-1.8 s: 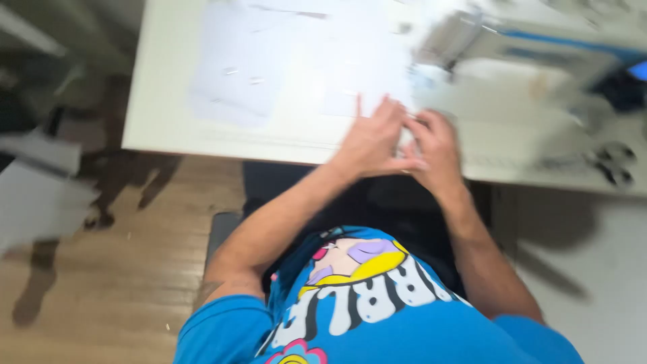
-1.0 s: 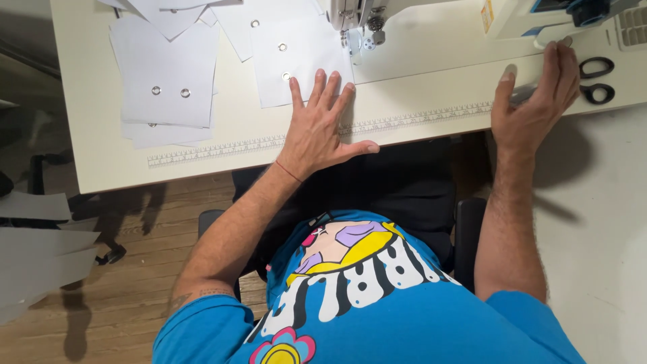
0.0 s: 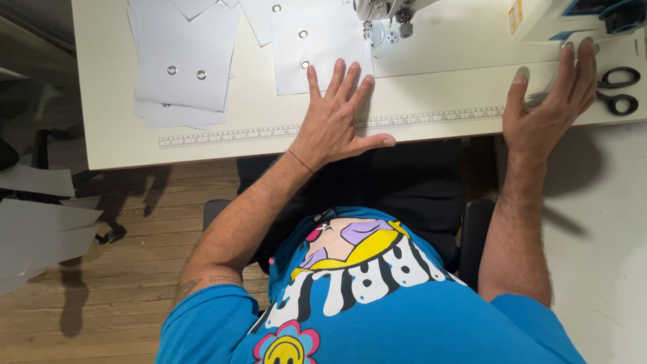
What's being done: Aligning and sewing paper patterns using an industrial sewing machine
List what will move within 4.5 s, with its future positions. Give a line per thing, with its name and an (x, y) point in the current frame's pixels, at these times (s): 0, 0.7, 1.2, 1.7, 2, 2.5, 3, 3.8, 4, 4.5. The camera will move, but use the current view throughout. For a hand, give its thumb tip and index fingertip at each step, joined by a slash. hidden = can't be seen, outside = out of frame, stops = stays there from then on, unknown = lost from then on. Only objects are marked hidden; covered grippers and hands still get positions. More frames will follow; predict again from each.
white sheet with two metal eyelets: (321, 45) (322, 45) (321, 38) (321, 35) (320, 35) (317, 31) (317, 31) (316, 24) stops
left hand: (391, 144)/(371, 74) (393, 142)/(370, 74) (392, 133)/(371, 66) (393, 124)/(371, 58) (391, 115)/(370, 54) (386, 107)/(368, 44) (379, 94)/(359, 43) (375, 88)/(361, 30) (374, 90)/(361, 34) (376, 82)/(363, 29)
right hand: (524, 73)/(569, 45) (517, 76)/(568, 45) (517, 76)/(570, 45) (516, 74)/(570, 45) (518, 75)/(571, 44) (517, 75)/(570, 46) (518, 75)/(569, 47) (528, 86)/(548, 57) (526, 88)/(548, 57) (525, 79)/(571, 46)

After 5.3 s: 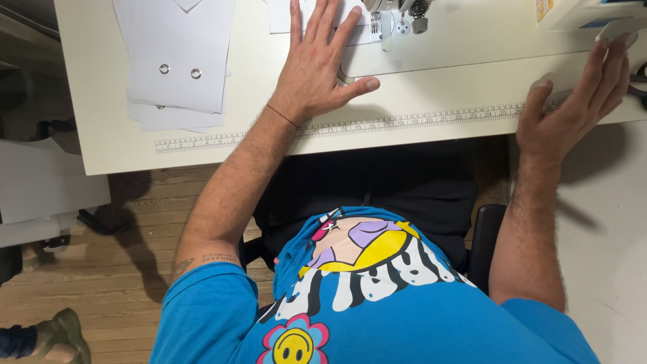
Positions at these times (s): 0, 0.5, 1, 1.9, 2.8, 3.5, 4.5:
white sheet with two metal eyelets: (313, 13) (316, 11) (312, 8) (292, 16) (271, 11) (273, 32) (273, 32)
white sheet with two metal eyelets: (177, 56) (177, 56) (177, 56) (177, 56) (177, 56) (173, 67) (248, 121)
left hand: (381, 80)/(360, 9) (381, 79)/(357, 4) (380, 71)/(359, 6) (388, 68)/outside (377, 52)/outside (279, 63)/(237, 23) (185, 119)/(176, 98)
right hand: (550, 77)/(604, 41) (557, 78)/(614, 46) (560, 79)/(603, 46) (555, 81)/(598, 49) (554, 82)/(591, 53) (447, 120)/(461, 87) (325, 65)/(292, 32)

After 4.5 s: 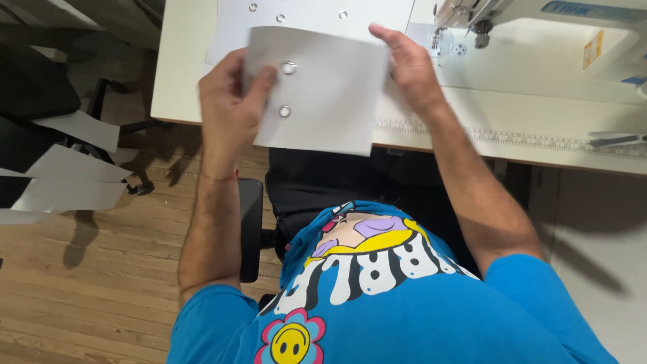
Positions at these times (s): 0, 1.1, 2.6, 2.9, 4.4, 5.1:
white sheet with two metal eyelets: (317, 91) (387, 121) (395, 128) (397, 130) (313, 191) (261, 296)
left hand: (274, 70)/(270, 53) (372, 89)/(373, 86) (361, 107)/(360, 108) (371, 139)/(366, 106) (293, 198)/(293, 187) (217, 331)/(219, 326)
right hand: (392, 62)/(372, 27) (410, 101)/(406, 76) (436, 101)/(423, 97) (432, 114)/(419, 103) (297, 158)/(299, 149) (244, 274)/(246, 265)

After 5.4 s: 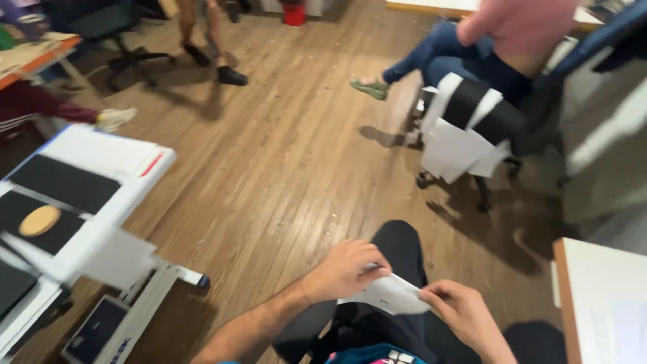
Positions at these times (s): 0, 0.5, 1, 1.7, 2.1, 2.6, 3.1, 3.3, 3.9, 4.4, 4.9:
white sheet with two metal eyelets: (386, 294) (401, 287) (402, 290) (390, 294) (409, 296) (413, 286) (413, 296) (368, 259) (320, 200) (306, 200) (342, 208)
left hand: (390, 271)/(387, 272) (391, 260)/(391, 264) (392, 265)/(393, 268) (406, 275)/(406, 274) (412, 272)/(411, 269) (404, 256)/(407, 257) (406, 255)/(406, 255) (364, 223)/(366, 221) (303, 164)/(305, 165) (289, 164)/(289, 166) (330, 198)/(332, 200)
right hand: (422, 295)/(423, 301) (427, 276)/(425, 283) (431, 283)/(428, 290) (415, 291)/(412, 279) (423, 284)/(421, 285) (431, 288)/(428, 286) (429, 291)/(426, 294) (380, 259)/(380, 258) (345, 198)/(344, 199) (349, 204)/(350, 208) (388, 230)/(386, 206)

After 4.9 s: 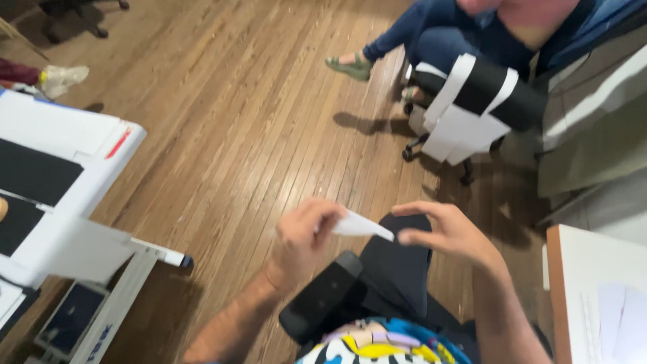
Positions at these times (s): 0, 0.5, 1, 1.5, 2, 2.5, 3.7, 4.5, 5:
white sheet with two metal eyelets: (356, 224) (377, 247) (373, 230) (367, 193) (393, 185) (446, 234) outside outside outside
left hand: (342, 213)/(344, 215) (379, 219)/(378, 222) (371, 198)/(368, 199) (378, 147)/(373, 148) (394, 145)/(390, 150) (475, 197)/(473, 194) outside outside outside
right hand: (398, 239)/(394, 212) (385, 234)/(379, 233) (396, 237)/(390, 238) (407, 210)/(392, 193) (424, 203)/(414, 187) (469, 260)/(466, 253) outside outside outside

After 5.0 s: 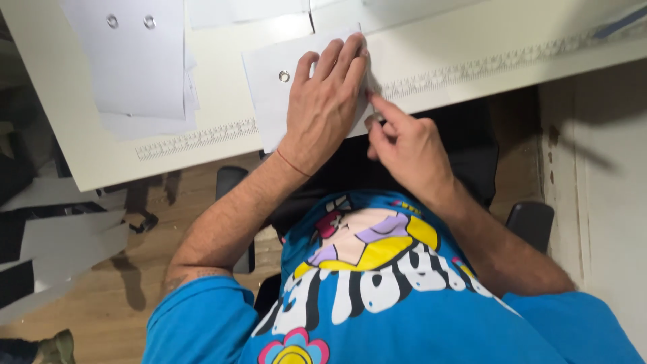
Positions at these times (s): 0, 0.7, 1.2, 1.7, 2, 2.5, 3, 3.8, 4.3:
white sheet with two metal eyelets: (306, 89) (297, 51) (298, 53) (299, 53) (299, 59) (298, 55) (300, 56) (299, 47) (299, 44)
left hand: (351, 74)/(360, 52) (347, 34)/(352, 6) (347, 38)/(349, 1) (360, 53)/(353, 2) (360, 56)/(355, 26) (359, 59)/(357, 25) (361, 62)/(357, 25) (359, 53)/(358, 19) (360, 51)/(359, 15)
right hand: (371, 125)/(365, 95) (366, 93)/(365, 51) (363, 92)/(365, 48) (362, 124)/(369, 83) (364, 128)/(372, 85) (365, 129)/(371, 81) (573, 1)/outside (562, 6)/outside (568, 0)/outside

